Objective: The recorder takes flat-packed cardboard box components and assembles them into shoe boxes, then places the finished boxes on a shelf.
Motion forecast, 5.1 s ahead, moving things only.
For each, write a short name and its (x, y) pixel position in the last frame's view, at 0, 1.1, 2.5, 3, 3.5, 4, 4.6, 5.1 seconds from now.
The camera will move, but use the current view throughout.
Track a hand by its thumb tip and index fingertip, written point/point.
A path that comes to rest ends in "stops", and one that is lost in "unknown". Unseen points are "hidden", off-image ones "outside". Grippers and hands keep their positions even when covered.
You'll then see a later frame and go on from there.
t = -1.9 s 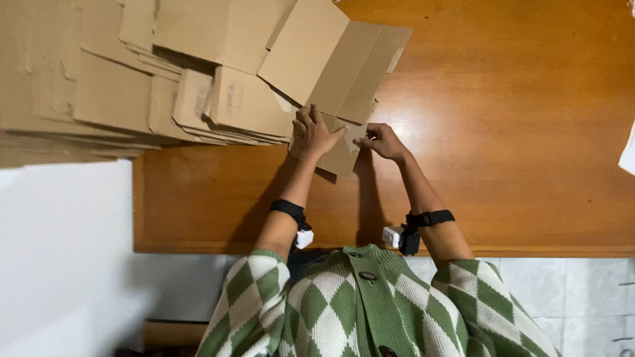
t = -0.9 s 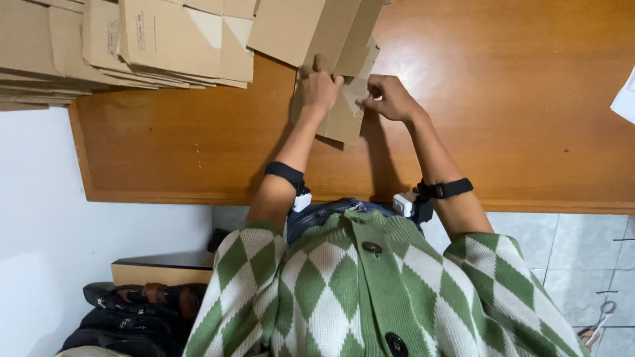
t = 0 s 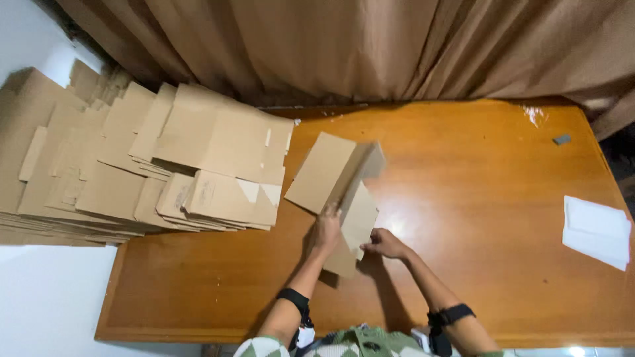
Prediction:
brown cardboard shoe box: (339, 196) (350, 213) (361, 209) (354, 215) (358, 208) (351, 226) (353, 227) (356, 227)
left hand: (340, 216)/(339, 205) (304, 193)/(306, 183) (304, 186)/(295, 218) (302, 203)/(305, 217) (294, 194)/(289, 223) (314, 218)/(310, 219) (338, 221)/(299, 194) (319, 225)/(301, 198)
right hand: (364, 248)/(362, 243) (406, 191)/(403, 179) (407, 185)/(401, 195) (401, 189)/(392, 195) (410, 178)/(404, 191) (391, 202)/(389, 214) (377, 226)/(403, 191) (399, 223)/(397, 195)

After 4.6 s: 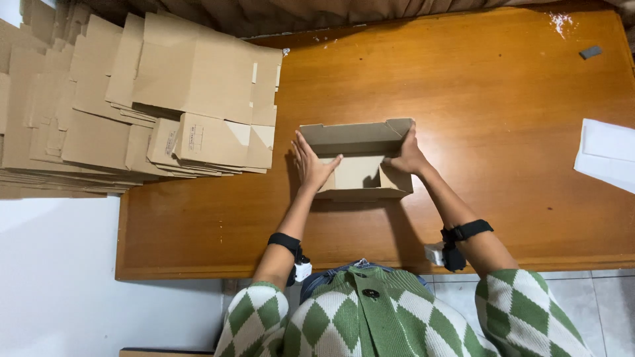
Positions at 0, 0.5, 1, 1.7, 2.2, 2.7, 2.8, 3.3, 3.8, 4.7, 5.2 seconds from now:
brown cardboard shoe box: (357, 163) (362, 163) (366, 177) (360, 173) (368, 180) (372, 182) (372, 184) (372, 187) (374, 182) (378, 168) (375, 164)
left hand: (341, 158)/(296, 131) (321, 162)/(300, 135) (311, 168)/(321, 165) (333, 171)/(303, 153) (344, 182)/(306, 157) (345, 184)/(310, 159) (343, 182)/(312, 161) (362, 183)/(347, 156) (360, 175)/(345, 147) (356, 195)/(348, 163) (355, 187)/(337, 162)
right hand: (384, 160)/(414, 118) (408, 156)/(407, 123) (422, 163)/(399, 159) (387, 155)/(385, 148) (379, 171)/(364, 151) (383, 176)/(367, 153) (386, 184)/(367, 161) (414, 189)/(417, 171) (412, 187)/(405, 176) (427, 179)/(413, 170) (413, 162)/(408, 149)

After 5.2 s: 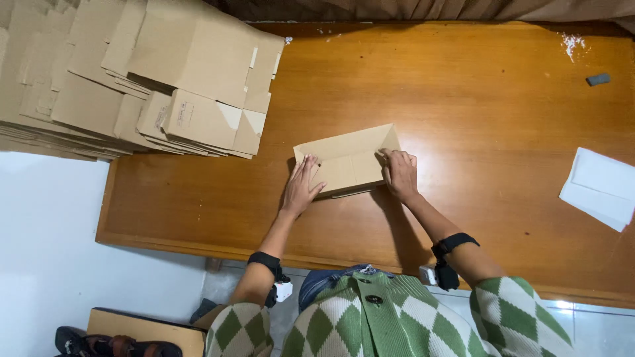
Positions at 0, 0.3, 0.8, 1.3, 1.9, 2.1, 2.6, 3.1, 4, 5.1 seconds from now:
brown cardboard shoe box: (347, 162) (346, 159) (350, 160) (353, 161) (351, 174) (351, 176) (359, 186) (360, 194) (366, 174) (359, 177)
left hand: (325, 182)/(311, 155) (324, 183)/(326, 166) (330, 194)/(328, 166) (319, 198)/(301, 166) (298, 165)/(292, 161) (303, 168)/(299, 156) (309, 148)/(303, 168) (297, 159)/(296, 160) (327, 191)/(322, 154) (325, 174)/(311, 153)
right hand: (385, 164)/(382, 151) (380, 172)/(371, 158) (381, 176)/(375, 159) (395, 191)/(401, 157) (419, 148)/(408, 139) (407, 161)/(407, 141) (418, 140)/(414, 155) (410, 162)/(410, 147) (416, 179)/(422, 156) (375, 156)/(378, 153)

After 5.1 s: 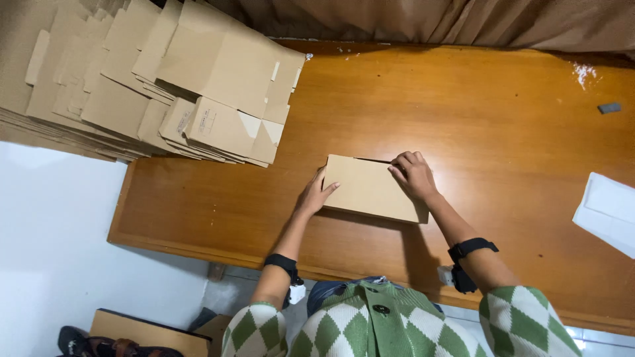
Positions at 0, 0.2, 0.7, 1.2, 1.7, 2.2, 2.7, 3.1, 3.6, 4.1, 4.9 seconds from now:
brown cardboard shoe box: (373, 188) (374, 189) (373, 185) (340, 196) (326, 192) (147, 25) outside hidden hidden outside outside
left hand: (339, 183)/(326, 161) (335, 182)/(316, 157) (320, 183)/(305, 165) (337, 230)/(309, 203) (344, 240)/(306, 216) (212, 145)/(90, 84) unknown
right hand: (390, 169)/(394, 165) (390, 169)/(393, 166) (401, 167)/(402, 163) (365, 191)/(361, 176) (365, 221)/(349, 186) (255, 115)/(219, 8) outside outside outside outside outside

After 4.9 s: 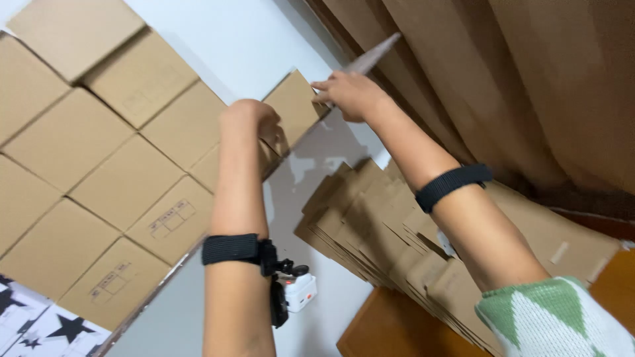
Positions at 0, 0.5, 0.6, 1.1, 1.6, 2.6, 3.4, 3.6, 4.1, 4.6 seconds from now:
brown cardboard shoe box: (293, 107) (293, 113) (295, 117) (265, 122) hidden hidden hidden hidden hidden hidden
brown cardboard shoe box: (531, 243) (531, 243) (531, 243) (531, 243) (531, 243) (422, 230) (442, 268) (472, 296) outside outside
left hand: (262, 147)/(265, 124) (271, 147)/(272, 136) (273, 148)/(273, 139) (309, 129)/(298, 107) (375, 195)/(356, 170) (421, 257)/(385, 231) (424, 300)/(399, 268) (433, 311)/(409, 278) outside/(509, 346) outside
right hand: (347, 103)/(311, 102) (340, 119)/(316, 108) (337, 124)/(317, 116) (369, 144)/(335, 120) (452, 219)/(438, 184) (453, 261)/(457, 238) (505, 280)/(508, 251) (544, 307)/(562, 265) outside outside

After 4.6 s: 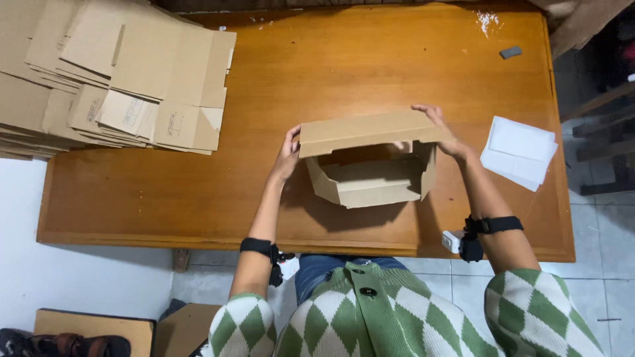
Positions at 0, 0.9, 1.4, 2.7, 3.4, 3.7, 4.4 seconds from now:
brown cardboard shoe box: (369, 157) (340, 152) (338, 147) (338, 157) (344, 155) stops
left hand: (306, 141)/(300, 122) (285, 134)/(289, 139) (305, 139)/(280, 122) (275, 149)/(281, 130) (312, 161)/(291, 130) (304, 154)/(301, 146) (297, 138)/(294, 148)
right hand: (416, 129)/(413, 106) (377, 129)/(379, 124) (370, 127)/(372, 111) (391, 137)/(372, 124) (363, 171)/(363, 137) (365, 175)/(359, 134) (365, 174)/(358, 134)

